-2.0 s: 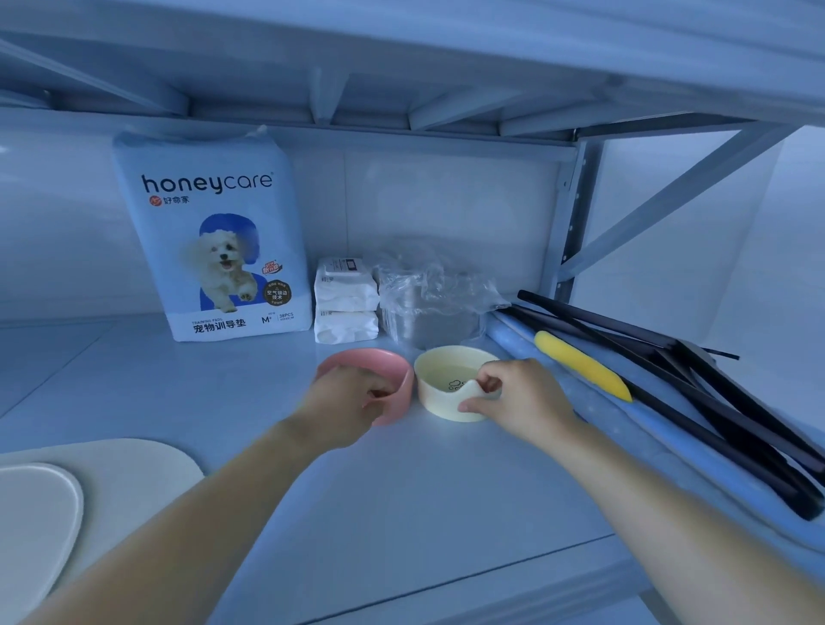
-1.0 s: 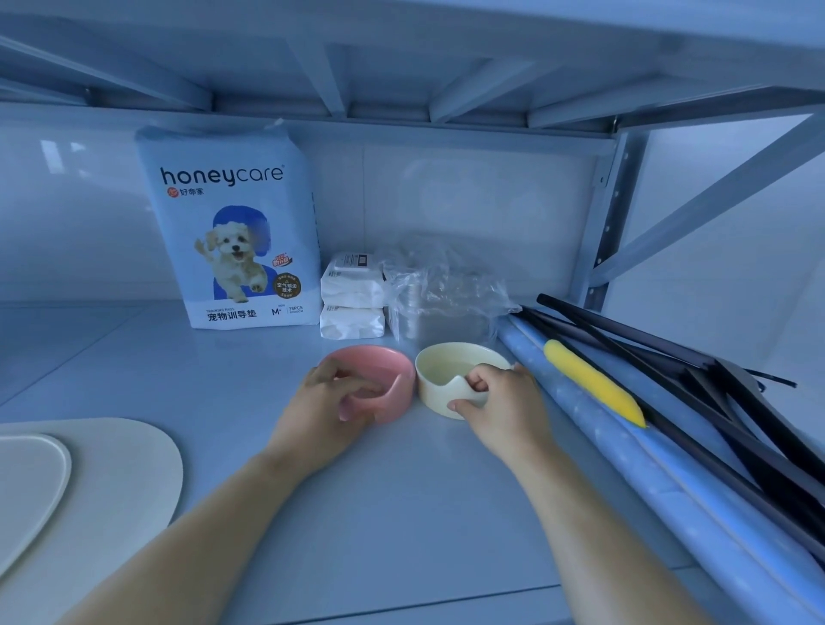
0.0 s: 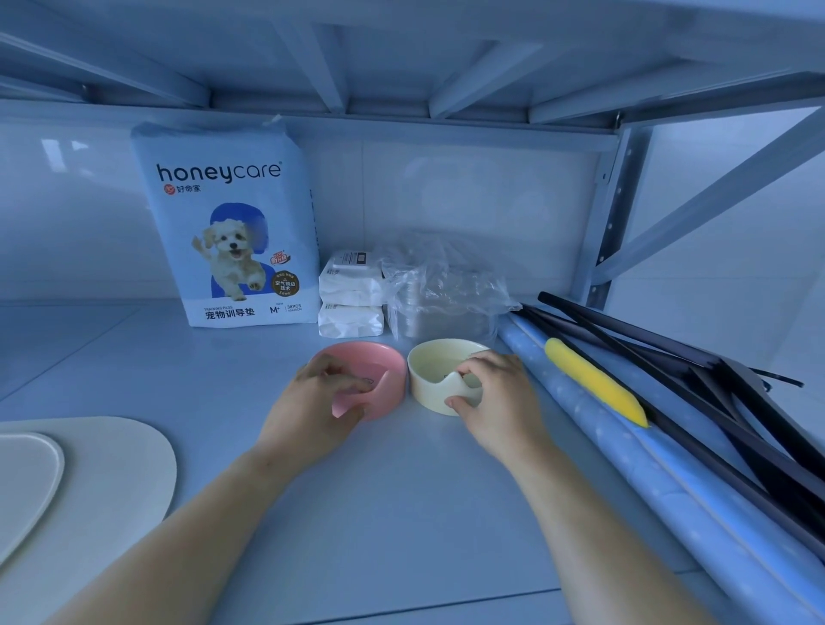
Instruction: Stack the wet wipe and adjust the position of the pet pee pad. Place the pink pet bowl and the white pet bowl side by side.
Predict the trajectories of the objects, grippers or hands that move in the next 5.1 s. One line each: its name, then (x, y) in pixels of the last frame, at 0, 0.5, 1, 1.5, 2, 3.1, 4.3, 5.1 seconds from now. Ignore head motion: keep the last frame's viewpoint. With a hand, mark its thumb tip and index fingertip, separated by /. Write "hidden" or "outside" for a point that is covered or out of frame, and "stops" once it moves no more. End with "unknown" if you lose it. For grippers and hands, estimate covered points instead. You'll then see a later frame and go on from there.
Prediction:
pink pet bowl: (360, 378) (359, 377) (359, 379) (359, 378) (359, 378) (343, 396) stops
left hand: (360, 405)/(372, 382) (363, 396)/(377, 381) (362, 400)/(376, 383) (361, 401)/(372, 384) (362, 404)/(372, 388) (272, 381)/(286, 357) outside outside
right hand: (449, 393)/(456, 372) (451, 391)/(445, 365) (452, 391)/(444, 364) (450, 392)/(443, 368) (450, 392)/(442, 368) (328, 378)/(318, 356) outside outside

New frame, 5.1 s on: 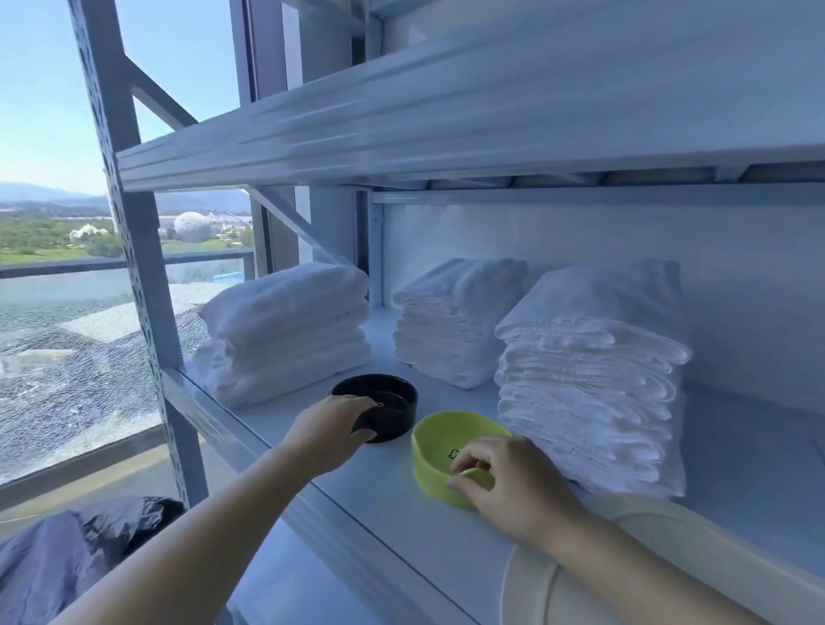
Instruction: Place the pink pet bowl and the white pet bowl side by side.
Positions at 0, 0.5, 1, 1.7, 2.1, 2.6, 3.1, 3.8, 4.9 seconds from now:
black pet bowl: (376, 405) (380, 427) (642, 538) hidden hidden hidden hidden hidden hidden
green pet bowl: (460, 455) (473, 462) (745, 572) hidden hidden hidden hidden hidden hidden
left hand: (375, 423)/(378, 396) (370, 432)/(369, 422) (615, 560)/(589, 518) unknown
right hand: (444, 472)/(447, 464) (478, 492)/(473, 464) outside/(781, 602) unknown

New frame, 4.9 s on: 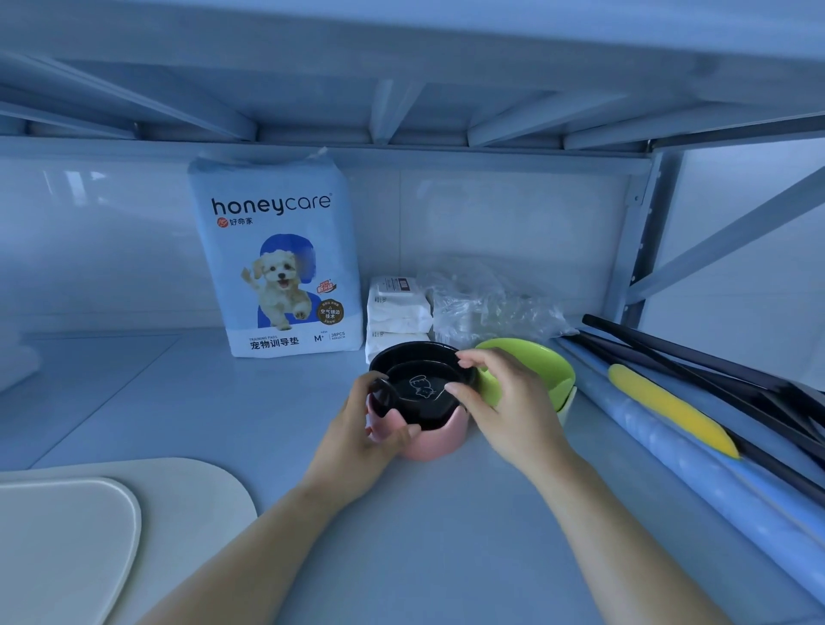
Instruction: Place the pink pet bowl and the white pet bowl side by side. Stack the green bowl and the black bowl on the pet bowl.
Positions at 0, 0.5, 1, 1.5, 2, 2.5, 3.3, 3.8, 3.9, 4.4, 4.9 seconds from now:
cream silicone tray mat: (90, 535) (90, 535) (90, 535) (90, 535) (90, 535) (90, 535) outside outside outside (92, 620) (43, 614)
left hand: (416, 429)/(395, 382) (420, 432)/(362, 362) (410, 423)/(391, 367) (411, 424)/(378, 369) (159, 491)/(168, 447) outside outside outside outside (66, 518)/(87, 485) (222, 497)/(202, 544)
right hand: (448, 382)/(455, 359) (473, 373)/(478, 360) (442, 382)/(443, 386) (439, 383)/(442, 370) (192, 465)/(199, 438) outside outside outside outside (234, 510)/(237, 460) (284, 516)/(276, 477)

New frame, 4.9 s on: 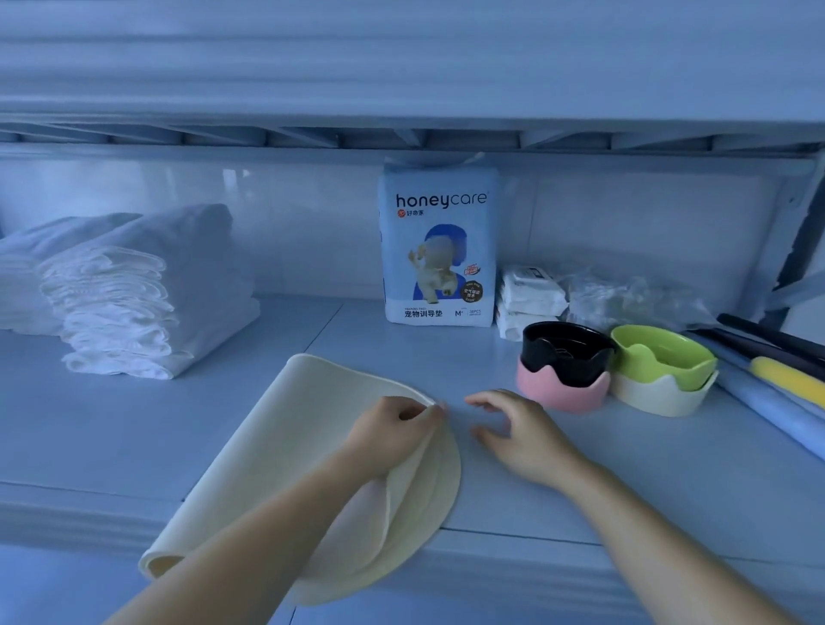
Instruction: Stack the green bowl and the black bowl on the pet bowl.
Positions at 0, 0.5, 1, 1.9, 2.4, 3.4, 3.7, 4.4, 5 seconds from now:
cream silicone tray mat: (329, 457) (337, 477) (347, 465) (379, 416) (379, 401) (414, 372) (410, 369) (407, 364) (403, 353)
left hand: (442, 403)/(423, 433) (308, 400)/(315, 386) (301, 409)/(287, 372) (339, 364)/(336, 354) (340, 354)/(345, 337) (378, 355)/(372, 330) (368, 355)/(365, 326) (375, 363)/(390, 349) (370, 410)/(399, 385)
right hand: (473, 428)/(464, 402) (411, 402)/(399, 386) (367, 375)/(364, 360) (394, 347)/(389, 326) (384, 342)/(399, 328) (435, 373)/(436, 357) (423, 385)/(420, 372) (404, 422)/(404, 383) (432, 406)/(417, 398)

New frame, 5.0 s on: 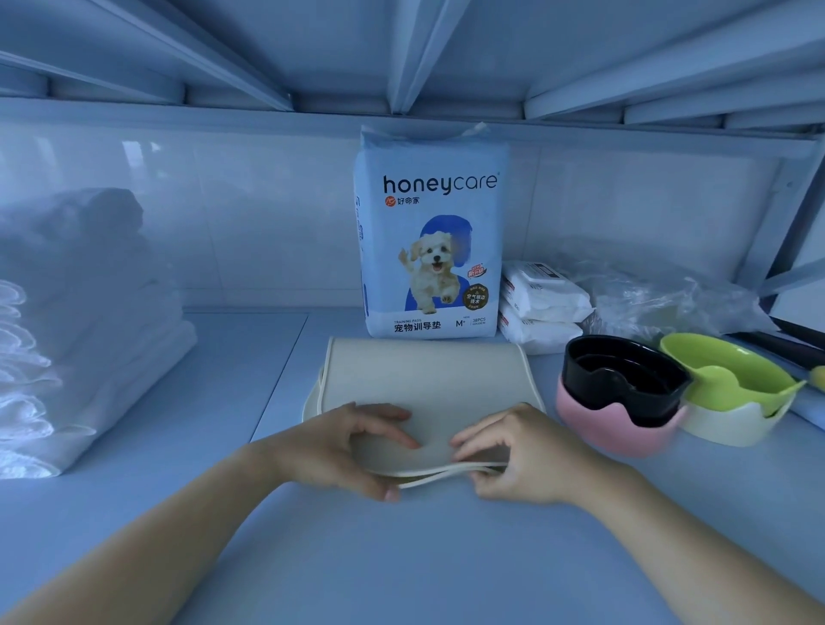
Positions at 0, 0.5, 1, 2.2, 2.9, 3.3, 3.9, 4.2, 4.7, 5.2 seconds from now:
cream silicone tray mat: (425, 402) (428, 395) (438, 413) (438, 408) (436, 410) (436, 406) (437, 392) (445, 385) stops
white wet wipe pack: (545, 291) (545, 291) (545, 291) (545, 291) (545, 291) (545, 291) (529, 291) stops
left hand: (398, 502)/(425, 449) (393, 458)/(423, 453) (417, 425)/(419, 414) (343, 388)/(371, 355) (400, 341)/(403, 320) (404, 334)/(406, 320) (453, 342)/(452, 314) (492, 349)/(495, 327) (504, 345)/(545, 329) (501, 340)/(542, 321)
right hand: (476, 475)/(451, 463) (495, 452)/(483, 457) (472, 449)/(470, 428) (449, 358)/(456, 337) (443, 364)/(459, 328) (450, 348)/(456, 331) (516, 299)/(508, 284) (547, 312)/(539, 293) (583, 299)/(547, 292) (572, 298)/(530, 290)

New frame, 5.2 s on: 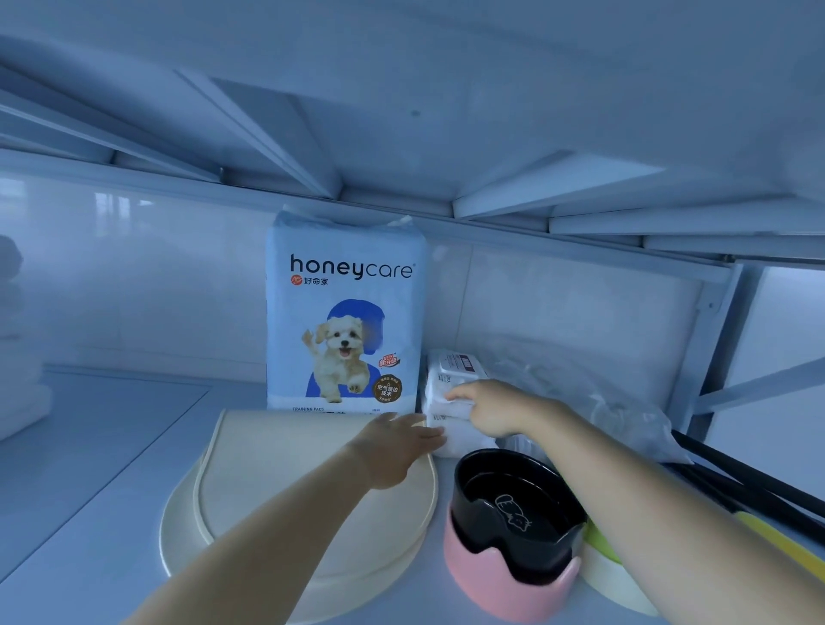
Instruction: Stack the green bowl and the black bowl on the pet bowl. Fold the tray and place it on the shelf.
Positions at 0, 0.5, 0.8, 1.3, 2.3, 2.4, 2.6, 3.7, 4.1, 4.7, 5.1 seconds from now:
left hand: (402, 444)/(451, 424) (371, 434)/(395, 405) (286, 442)/(308, 409) outside unknown
right hand: (481, 403)/(441, 388) (447, 405)/(426, 387) (366, 415)/(351, 397) (32, 489)/(38, 459) outside outside outside outside outside outside outside

